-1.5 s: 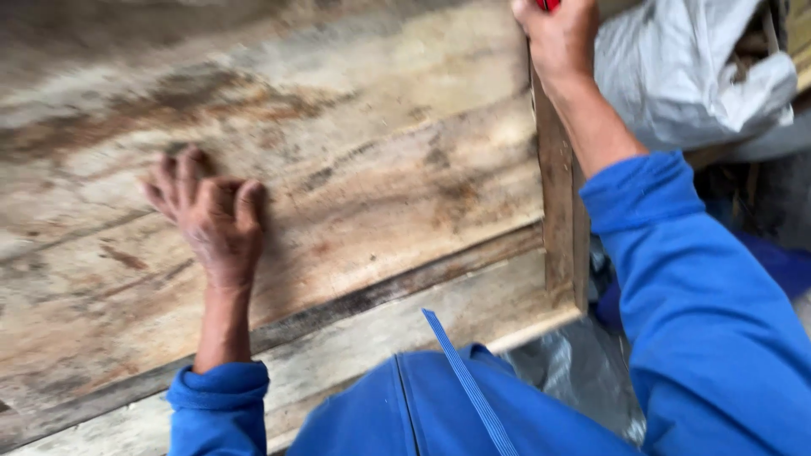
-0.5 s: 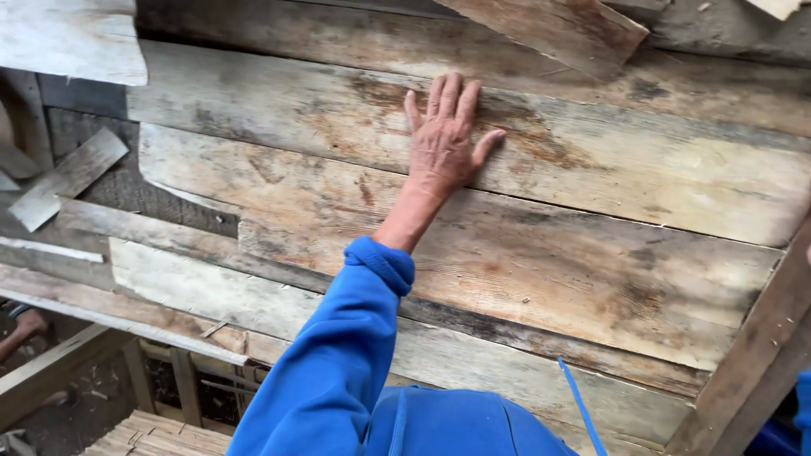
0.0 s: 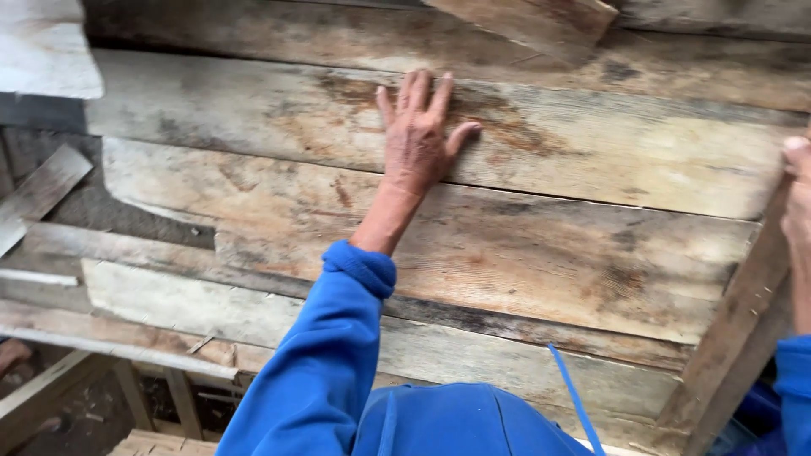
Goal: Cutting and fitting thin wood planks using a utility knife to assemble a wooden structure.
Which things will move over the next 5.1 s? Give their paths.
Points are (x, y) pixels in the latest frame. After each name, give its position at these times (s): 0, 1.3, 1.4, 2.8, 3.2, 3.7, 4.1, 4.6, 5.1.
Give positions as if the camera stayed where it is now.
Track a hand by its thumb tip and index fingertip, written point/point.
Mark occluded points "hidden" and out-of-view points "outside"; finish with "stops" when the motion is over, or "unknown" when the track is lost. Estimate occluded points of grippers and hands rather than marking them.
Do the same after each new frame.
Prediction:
wide tan wood plank with notched end: (431, 241) (431, 241) (431, 241) (445, 243) (445, 238) (454, 233) (457, 234) (435, 237) (467, 235)
pale wood plank with dark rusty stain: (424, 133) (474, 135) (476, 137) (457, 160) (460, 156) (477, 159) (476, 152) (447, 160) (459, 144)
left hand: (483, 127)/(452, 76) (563, 186)/(560, 132) (563, 186)/(559, 132) (554, 208)/(559, 145) (549, 205)/(557, 148) (558, 214)/(560, 150) (556, 211)/(558, 145) (549, 198)/(551, 140) (546, 197)/(556, 147)

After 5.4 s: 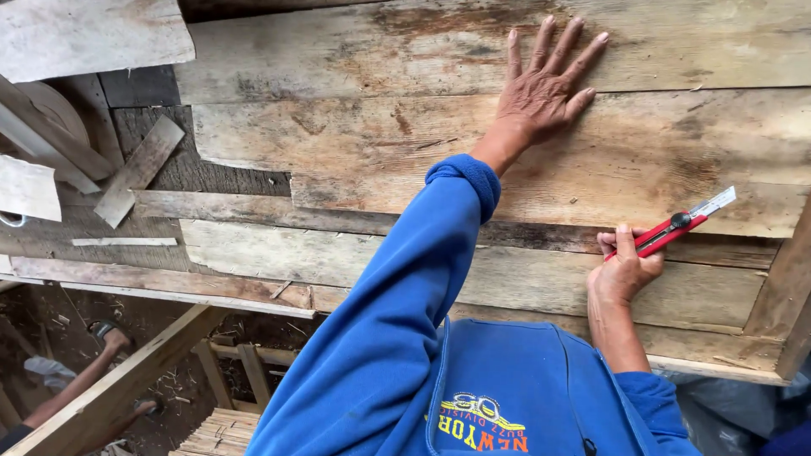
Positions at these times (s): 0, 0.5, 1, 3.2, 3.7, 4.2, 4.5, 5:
red utility knife: (672, 228) (571, 205) (577, 208) (658, 182) (645, 200) (665, 187) (684, 190) (718, 184)
wide tan wood plank with notched end: (513, 162) (447, 144) (435, 138) (511, 172) (496, 185) (510, 179) (504, 181) (509, 192)
pale wood plank with dark rusty stain: (494, 51) (450, 33) (438, 30) (706, 200) stops
left hand: (596, 93)/(601, 39) (590, 89)/(593, 38) (584, 81)/(588, 37) unknown
right hand: (621, 228)/(631, 232) (533, 217)/(540, 219) (533, 219)/(540, 220) (623, 188)/(633, 191) (622, 187)/(630, 196) (640, 193)/(639, 193) (662, 204)/(659, 197) (685, 194)/(687, 197)

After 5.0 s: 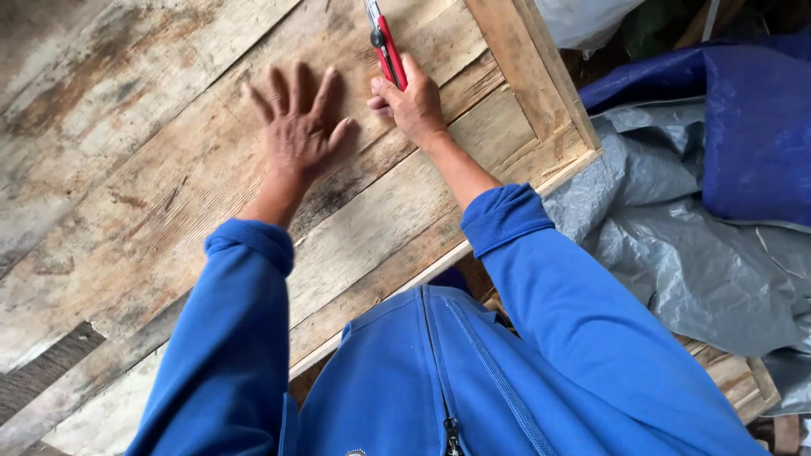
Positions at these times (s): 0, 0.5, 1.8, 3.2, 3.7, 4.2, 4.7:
red utility knife: (384, 46) (428, 26) (419, 31) (414, 39) (411, 41) (418, 31) (416, 26)
wide tan wood plank with notched end: (247, 184) (258, 162) (268, 152) (273, 175) (284, 173) (264, 180) (237, 175)
left hand: (352, 120)/(329, 65) (374, 99)/(357, 51) (323, 180)/(313, 172) (304, 212)/(287, 209) (308, 209)/(288, 208) (276, 231)/(254, 238) (268, 226)/(241, 236)
right hand: (370, 73)/(379, 74) (412, 41)/(415, 36) (424, 71)/(436, 43) (420, 74)/(432, 52) (419, 75)/(430, 55) (427, 68)/(437, 42) (426, 63)/(435, 36)

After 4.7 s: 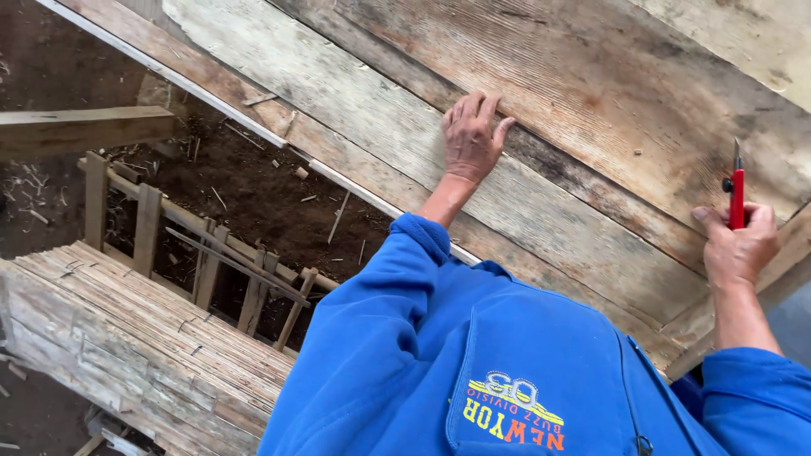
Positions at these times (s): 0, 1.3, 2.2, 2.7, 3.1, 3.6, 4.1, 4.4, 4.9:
red utility knife: (736, 190) (736, 203) hidden hidden (740, 187) (753, 184) (754, 185) (756, 184) (759, 180)
wide tan wood plank with notched end: (545, 70) (549, 99) (563, 153) (561, 142) (566, 114) (606, 122) (597, 109) (589, 105) (576, 54)
left hand: (513, 119)/(498, 97) (602, 222)/(621, 195) (616, 230)/(609, 183) (622, 225)/(619, 179) (575, 218)/(584, 182) (530, 205)/(534, 164) (504, 147)/(500, 123) (509, 149)/(508, 132) (513, 144)/(511, 121)

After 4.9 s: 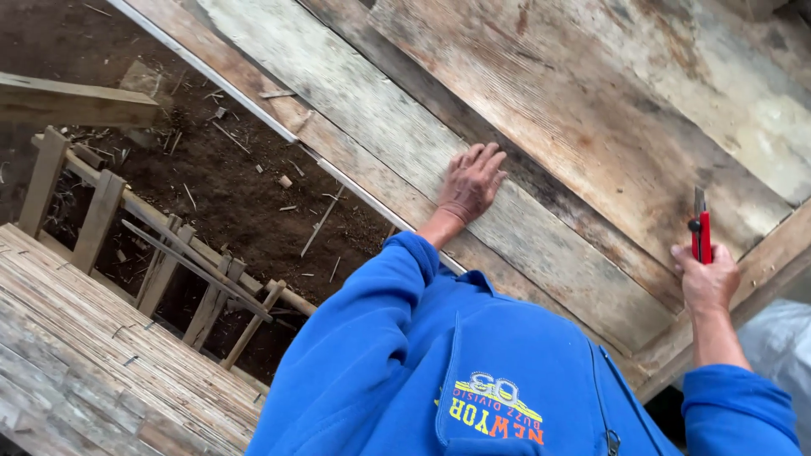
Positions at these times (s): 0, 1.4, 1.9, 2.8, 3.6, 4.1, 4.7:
wide tan wood plank with notched end: (558, 108) (554, 107) (547, 106) (550, 95) (547, 96) (547, 91) (539, 92)
left hand: (502, 174)/(503, 153) (503, 176)/(505, 147) (509, 170)/(503, 136) (504, 161)/(500, 147) stops
right hand: (675, 246)/(689, 249) (671, 246)/(684, 252) (671, 245)/(680, 248) (666, 246)/(674, 250) stops

